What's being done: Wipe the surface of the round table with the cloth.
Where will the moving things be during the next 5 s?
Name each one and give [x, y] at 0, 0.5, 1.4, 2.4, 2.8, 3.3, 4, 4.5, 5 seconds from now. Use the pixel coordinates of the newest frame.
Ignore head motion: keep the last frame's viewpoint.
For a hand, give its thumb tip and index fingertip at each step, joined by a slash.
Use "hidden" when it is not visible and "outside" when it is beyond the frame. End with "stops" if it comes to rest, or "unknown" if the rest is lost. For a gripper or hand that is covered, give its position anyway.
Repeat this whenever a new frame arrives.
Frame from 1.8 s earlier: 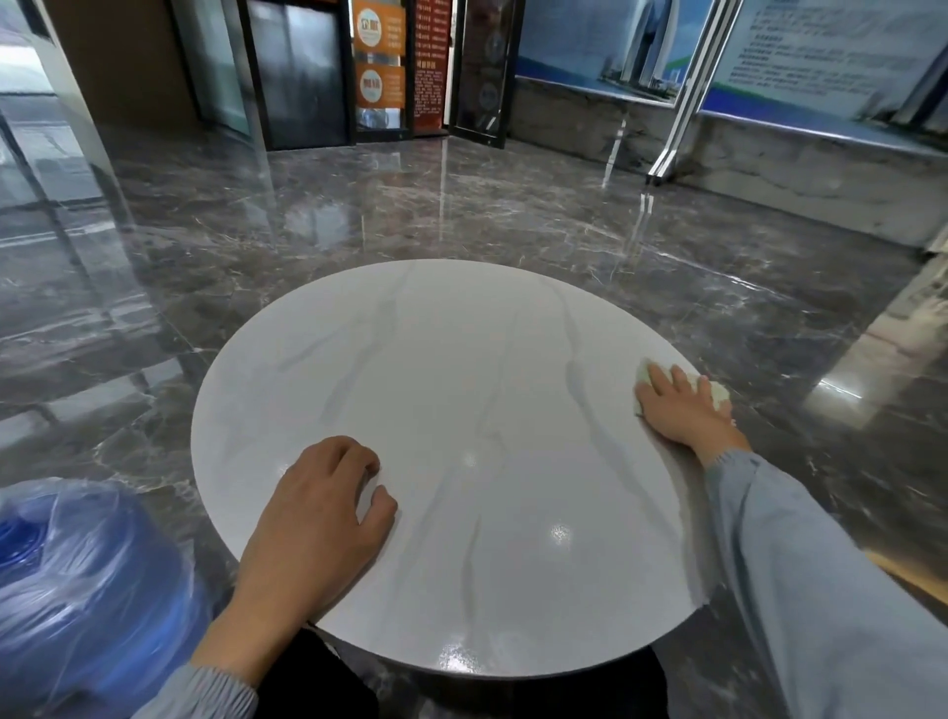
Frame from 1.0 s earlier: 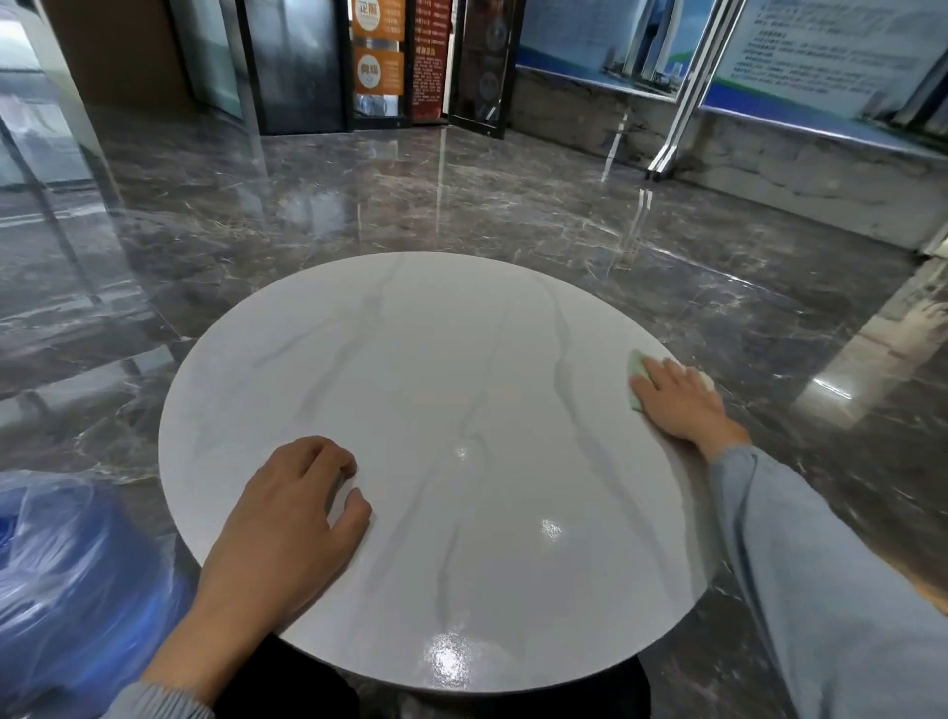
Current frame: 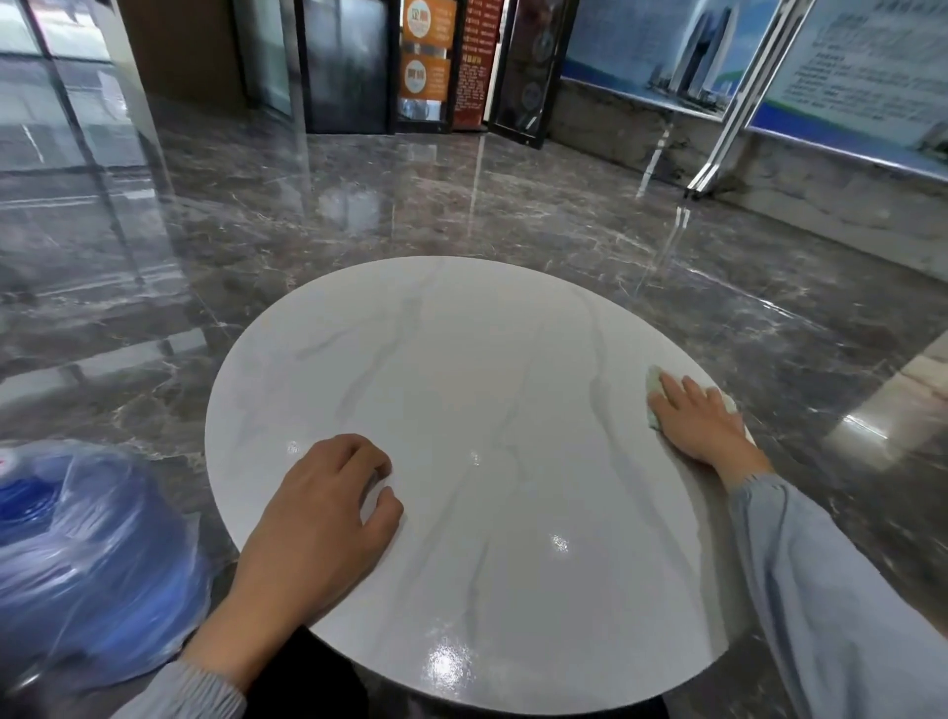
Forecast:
green striped cloth: [686, 402] [466, 452] [666, 479] [643, 532] [636, 572] [667, 570] [737, 509] [508, 628] [684, 489]
right hand: [659, 399]/[667, 377] [441, 465]/[433, 418] [641, 477]/[639, 435] [608, 555]/[595, 490] [624, 599]/[603, 534] [624, 585]/[615, 523] [722, 512]/[703, 500] [453, 714]/[436, 627] [658, 496]/[651, 450]

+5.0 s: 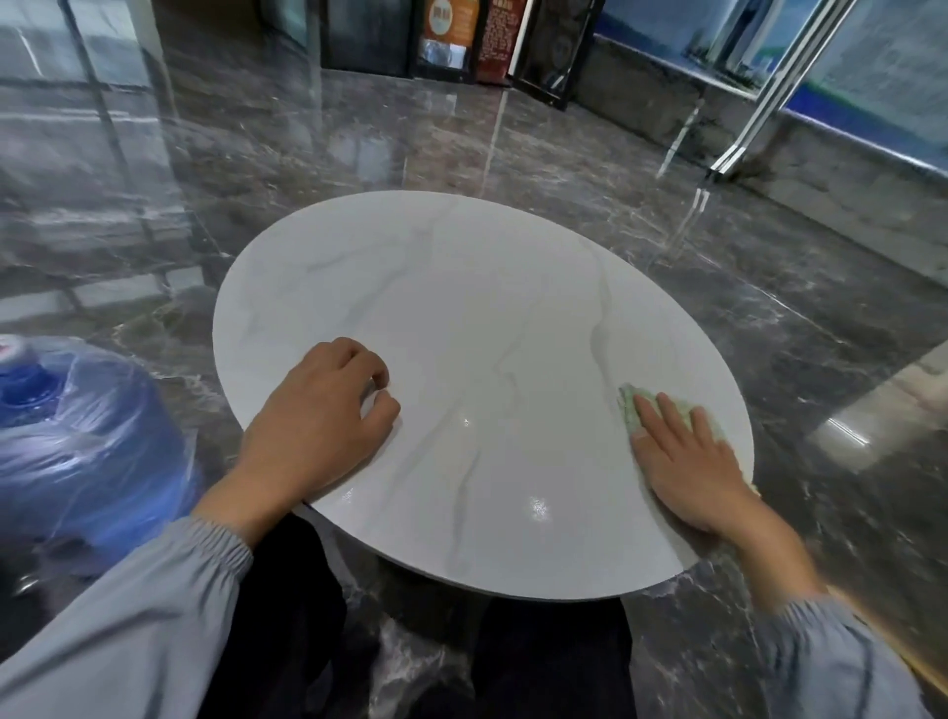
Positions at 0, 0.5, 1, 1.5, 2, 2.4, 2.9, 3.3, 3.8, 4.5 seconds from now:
green striped cloth: [670, 427] [588, 425] [470, 464] [709, 385] [458, 425] [691, 364] [454, 399] [699, 352] [395, 409] [403, 357]
left hand: [383, 394]/[381, 387] [379, 391]/[380, 388] [375, 395]/[379, 390] [376, 393]/[382, 389] [353, 360]/[366, 350] [363, 368]/[372, 357] [345, 355]/[362, 348] [325, 343]/[348, 342] [264, 311]/[309, 301] [244, 312]/[287, 297]
right hand: [644, 431]/[643, 390] [574, 434]/[557, 387] [425, 502]/[401, 442] [685, 377]/[684, 359] [435, 452]/[408, 402] [663, 357]/[665, 336] [434, 425]/[405, 384] [671, 339]/[677, 329] [376, 446]/[343, 402] [365, 385]/[348, 344]

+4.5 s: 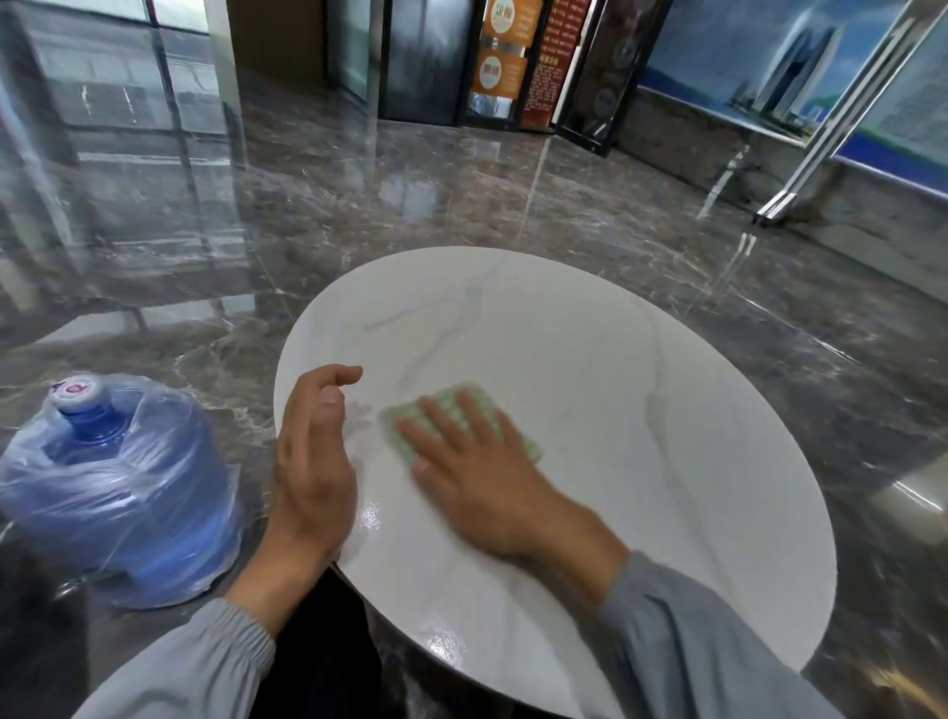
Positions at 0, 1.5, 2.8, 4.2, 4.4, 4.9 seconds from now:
green striped cloth: [458, 430] [429, 385] [494, 322] [542, 284] [664, 318] [463, 253]
left hand: [313, 390]/[352, 372] [256, 402]/[272, 362] [366, 397]/[368, 381] [445, 391]/[447, 368] stops
right hand: [419, 458]/[403, 412] [397, 407]/[382, 365] [464, 321]/[463, 302] [517, 276]/[517, 266] [641, 309]/[643, 304] [444, 251]/[438, 244]

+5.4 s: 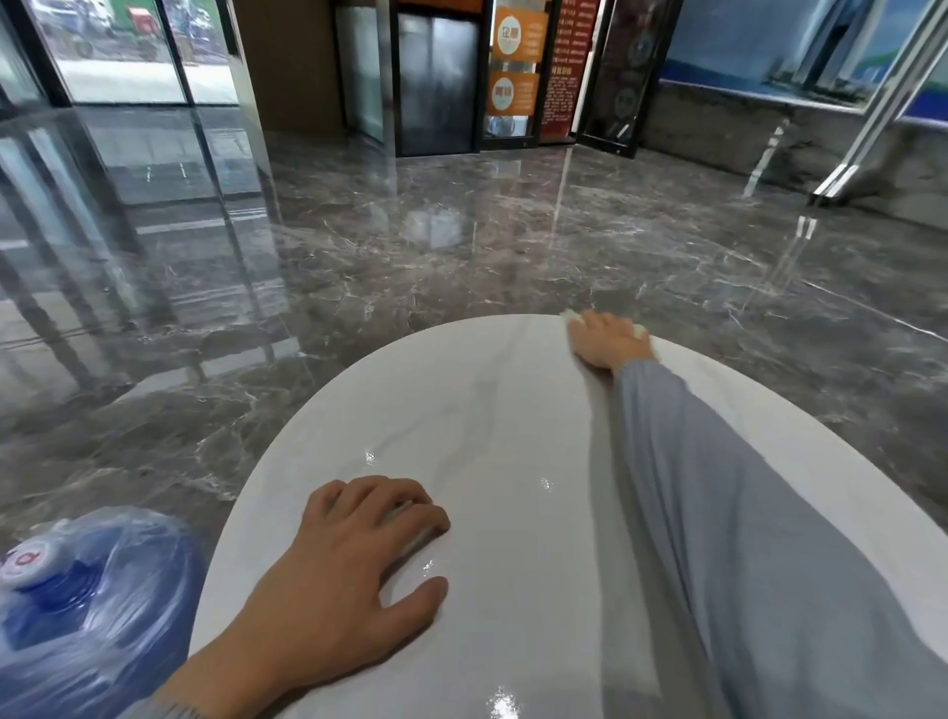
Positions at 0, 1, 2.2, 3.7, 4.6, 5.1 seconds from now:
green striped cloth: [604, 329] [356, 391] [407, 398] [465, 399] [465, 421] [628, 485]
left hand: [441, 589]/[447, 534] [442, 586]/[445, 529] [441, 584]/[444, 533] [352, 670]/[347, 678] [339, 669]/[317, 689] [350, 696]/[346, 681]
right hand: [578, 316]/[584, 319] [322, 417]/[310, 385] [370, 416]/[361, 385] [439, 406]/[434, 377] [436, 436]/[430, 397] [595, 495]/[589, 449]

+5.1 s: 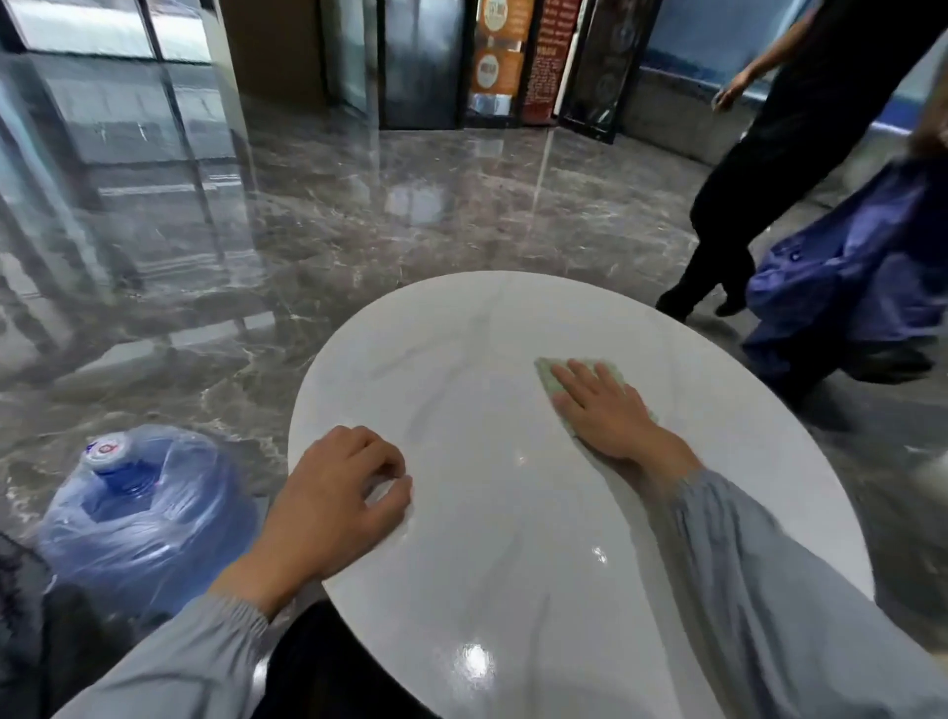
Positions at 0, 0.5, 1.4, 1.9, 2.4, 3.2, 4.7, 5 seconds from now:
green striped cloth: [585, 387] [627, 386] [741, 420] [596, 432] [766, 483] [806, 524] [799, 576] [808, 481]
right hand: [561, 392]/[559, 365] [600, 387]/[598, 359] [703, 410]/[706, 386] [571, 444]/[563, 404] [729, 485]/[726, 445] [770, 522]/[768, 482] [775, 579]/[765, 530] [775, 479]/[776, 452]

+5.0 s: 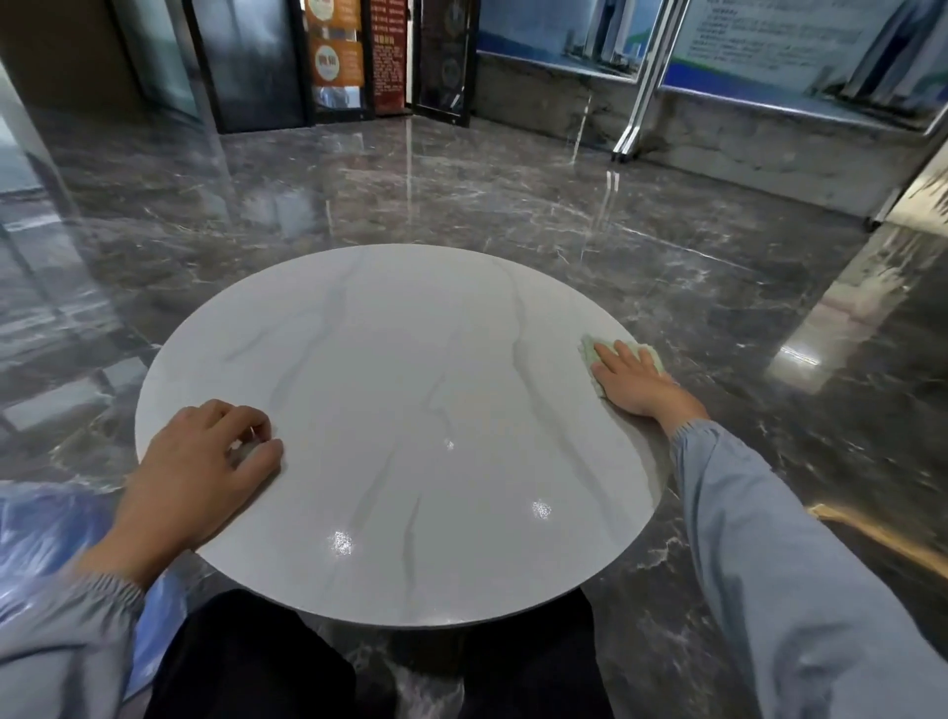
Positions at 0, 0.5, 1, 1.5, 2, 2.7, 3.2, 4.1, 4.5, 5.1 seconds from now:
green striped cloth: [622, 362] [349, 434] [485, 358] [309, 505] [200, 327] [268, 484] [179, 394] [270, 514] [559, 476] [602, 469]
left hand: [274, 447]/[267, 443] [244, 422]/[250, 426] [247, 419]/[250, 427] [195, 411]/[203, 398] [128, 417]/[125, 413] [62, 455]/[101, 439] [75, 463]/[109, 451] [118, 493]/[124, 479] [340, 469]/[340, 470] [363, 492]/[361, 492]
right hand: [598, 366]/[600, 347] [319, 473]/[296, 435] [460, 372]/[460, 343] [288, 562]/[244, 521] [175, 344]/[166, 324] [257, 531]/[212, 504] [134, 425]/[112, 404] [226, 575]/[193, 525] [539, 497]/[524, 451] [583, 478]/[566, 438]

